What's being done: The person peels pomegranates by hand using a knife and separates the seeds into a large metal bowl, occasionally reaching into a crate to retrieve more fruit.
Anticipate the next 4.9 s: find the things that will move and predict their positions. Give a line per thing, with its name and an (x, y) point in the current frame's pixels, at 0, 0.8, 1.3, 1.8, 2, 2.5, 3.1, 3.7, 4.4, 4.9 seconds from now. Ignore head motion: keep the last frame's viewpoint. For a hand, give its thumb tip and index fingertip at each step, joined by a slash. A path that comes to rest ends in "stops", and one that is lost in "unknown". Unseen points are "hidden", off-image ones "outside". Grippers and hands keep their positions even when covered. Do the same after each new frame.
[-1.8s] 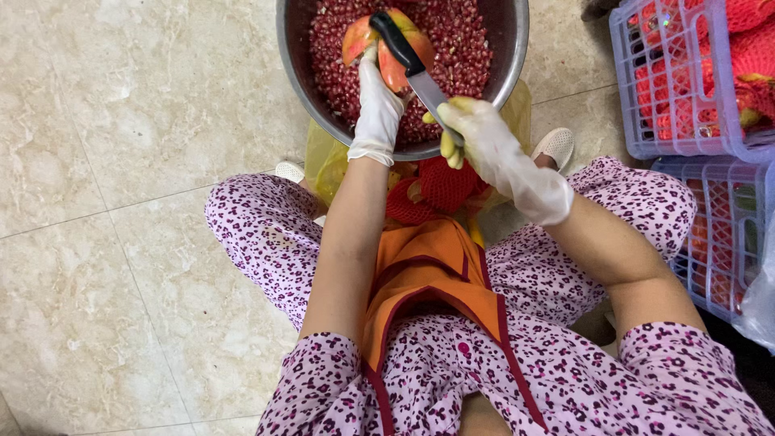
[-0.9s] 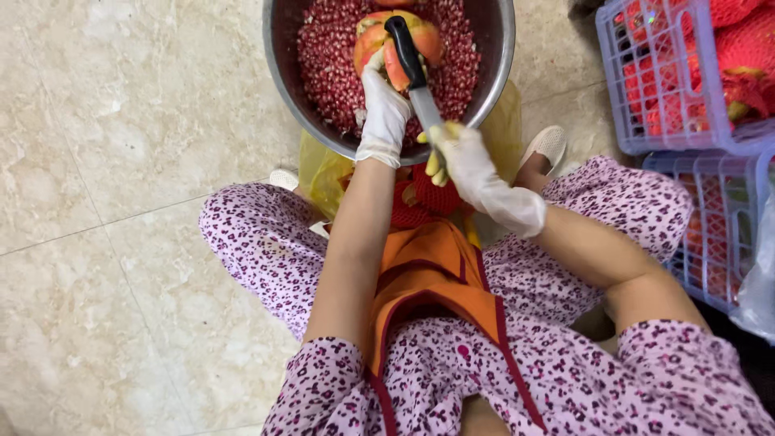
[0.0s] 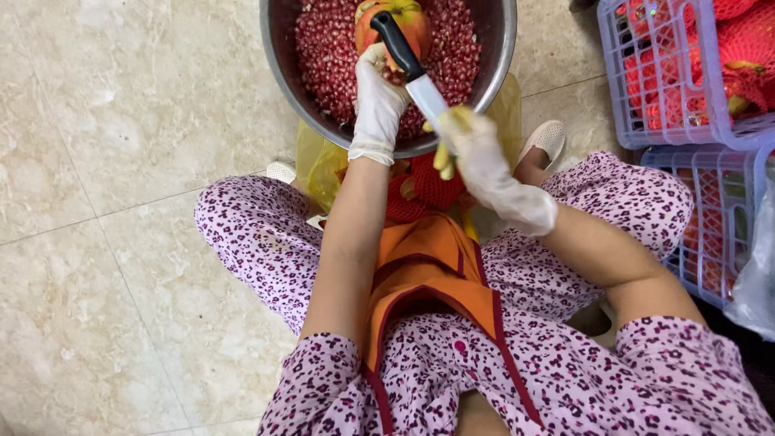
black-handled knife: (417, 78) (424, 84) (440, 68) (472, 52) (445, 60) (433, 73) (423, 75) (468, 51) (421, 86) (437, 75)
split pomegranate with petal-cut rind: (392, 33) (391, 37) (394, 31) (398, 33) (391, 41) (389, 49) (393, 46) (384, 38) stops
left hand: (385, 42)/(392, 43) (389, 41)/(399, 34) (395, 47)/(400, 44) (376, 45)/(400, 53) (386, 41)/(398, 43) (391, 47)/(396, 46) (365, 46)/(382, 36) (368, 45)/(382, 35) (378, 45)/(390, 36) (384, 46)/(392, 35)
right hand: (447, 113)/(433, 128) (446, 120)/(429, 134) (455, 115)/(437, 132) (472, 98)/(449, 110) (473, 98)/(453, 108) (454, 101)/(445, 117) (445, 116)/(434, 127) (452, 102)/(439, 99) (439, 126)/(428, 134) (446, 121)/(433, 133)

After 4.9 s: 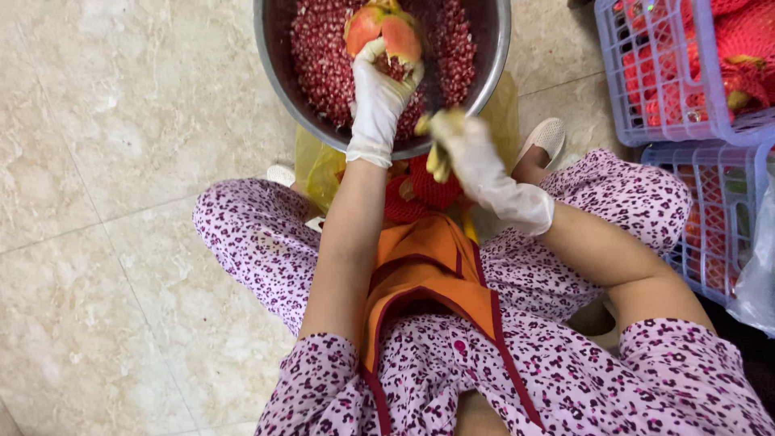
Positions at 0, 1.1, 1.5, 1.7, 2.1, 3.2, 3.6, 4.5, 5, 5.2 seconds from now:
black-handled knife: (432, 75) (448, 58) (440, 57) (434, 66) (448, 51) (505, 82) (513, 63) (487, 79) (521, 61) (516, 61)
split pomegranate with petal-cut rind: (384, 34) (400, 52) (397, 39) (388, 34) (372, 29) (389, 61) (388, 61) (388, 56) (397, 81) (395, 85)
left hand: (381, 45)/(388, 34) (378, 80)/(366, 10) (380, 55)/outside (378, 53)/outside (359, 31)/(334, 7) (390, 76)/(387, 65) (385, 74)/(381, 62) (382, 71)/(387, 62) (394, 100)/(402, 94) (391, 106)/(397, 100)
right hand: (442, 121)/(429, 134) (470, 97)/(457, 107) (457, 95)/(438, 112) (457, 103)/(438, 116) (467, 91)/(449, 105) (441, 82)/(446, 72) (443, 76)/(448, 69) (428, 100)/(428, 88) (457, 53)/(459, 47) (453, 57)/(455, 50)

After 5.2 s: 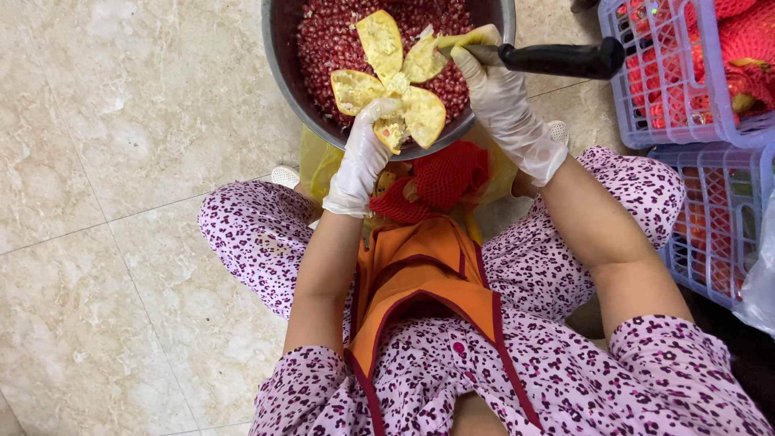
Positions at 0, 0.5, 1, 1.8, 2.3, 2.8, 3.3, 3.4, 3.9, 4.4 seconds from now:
black-handled knife: (515, 57) (525, 37) (532, 29) (498, 60) (517, 31) (525, 47) (486, 108) (496, 89) (481, 85) (466, 99)
split pomegranate with petal-cut rind: (395, 82) (399, 88) (403, 89) (408, 98) (406, 95) (392, 71) (393, 44) (392, 43) (381, 40) (378, 40)
left hand: (391, 104)/(397, 98) (396, 108)/(405, 100) (402, 108)/(409, 99) (406, 112)/(411, 73) (400, 106)/(405, 85) (373, 68)/(395, 82) (391, 83)/(392, 63) (392, 83)/(388, 61) (384, 75)/(387, 60) (388, 72)/(384, 58)
right hand: (452, 53)/(454, 47) (466, 38)/(458, 34) (477, 27)/(472, 21) (438, 59)/(433, 54) (449, 49)/(441, 58) (464, 35)/(463, 31) (421, 119)/(419, 107) (427, 105)/(419, 93) (421, 100)/(420, 92) (415, 99)/(420, 90)

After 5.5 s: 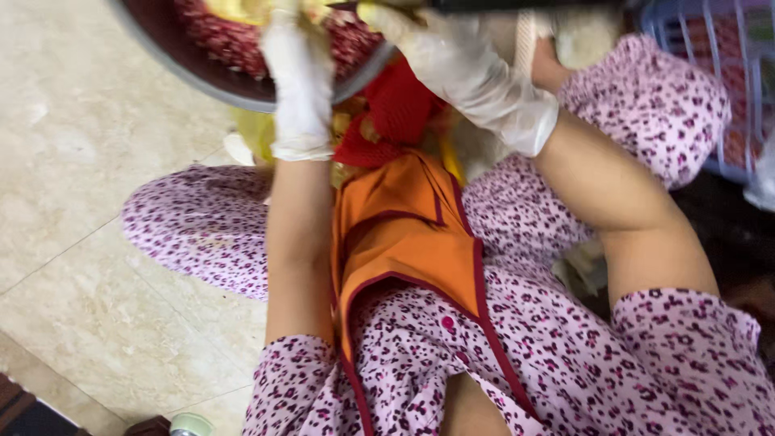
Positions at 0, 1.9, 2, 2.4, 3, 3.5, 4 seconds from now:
black-handled knife: (442, 4) hidden hidden (426, 174) (524, 81) (461, 66) (448, 11)
split pomegranate with petal-cut rind: (254, 8) (288, 105) (288, 105) (288, 105) hidden hidden hidden
yellow plastic bag of scraps: (363, 121) (377, 94) (372, 94) (368, 105) (363, 118) (353, 141) (353, 141)
left hand: outside/(283, 21) (328, 152)/(324, 136) (326, 158)/(326, 138) (331, 162)/(329, 161) (312, 225)/(309, 220) (298, 189)/(300, 160) outside

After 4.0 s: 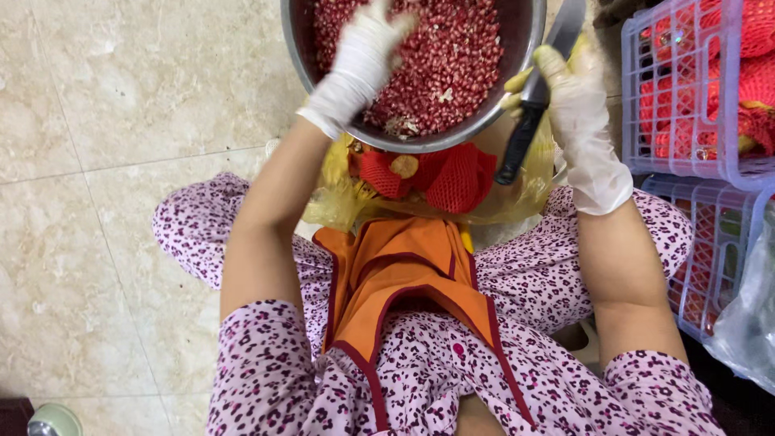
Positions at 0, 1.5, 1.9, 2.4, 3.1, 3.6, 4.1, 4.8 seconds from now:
black-handled knife: (536, 97) (494, 115) (497, 117) (498, 115) (495, 115) (487, 111) (496, 102) (484, 110)
pale clump of pomegranate pith: (402, 125) (402, 125) (402, 125) (410, 102) (427, 103) (440, 104) (440, 96) (444, 103)
left hand: (398, 66)/(408, 37) (401, 125)/(404, 115) (395, 106)/(402, 102) (417, 89)/(410, 87) (416, 100)/(415, 95) (449, 113)/(442, 105) (440, 99)/(442, 90) (440, 99)/(445, 98)
right hand: (542, 48)/(541, 49) (477, 91)/(465, 91) (478, 93)/(467, 94) (479, 94)/(468, 76) (480, 96)/(467, 76) (452, 106)/(454, 92) (464, 94)/(464, 80) (448, 101)/(453, 93)

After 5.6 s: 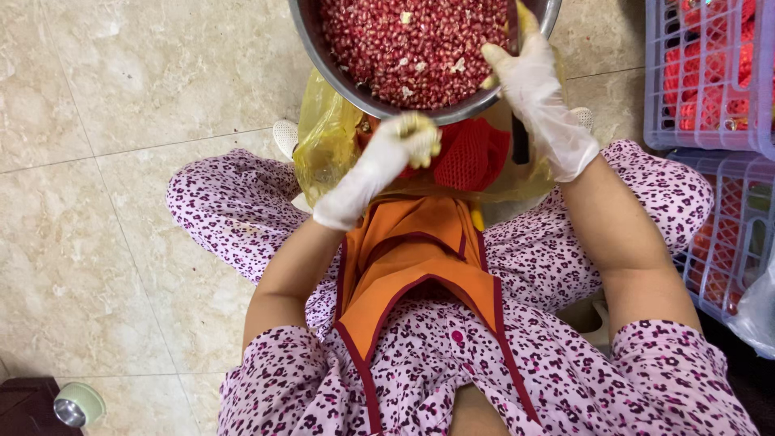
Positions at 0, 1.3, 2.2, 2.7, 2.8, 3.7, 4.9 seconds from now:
left hand: (425, 133)/(428, 135) (394, 13)/(395, 9) (421, 49)/(424, 43) (452, 61)/(459, 51) (452, 47)/(455, 45) (393, 52)/(391, 43) outside
right hand: (487, 48)/(504, 8) (480, 53)/(479, 38) (476, 56)/(473, 44) (484, 50)/(480, 38) (486, 49)/(483, 36) (486, 46)/(481, 35) (487, 54)/(481, 43)

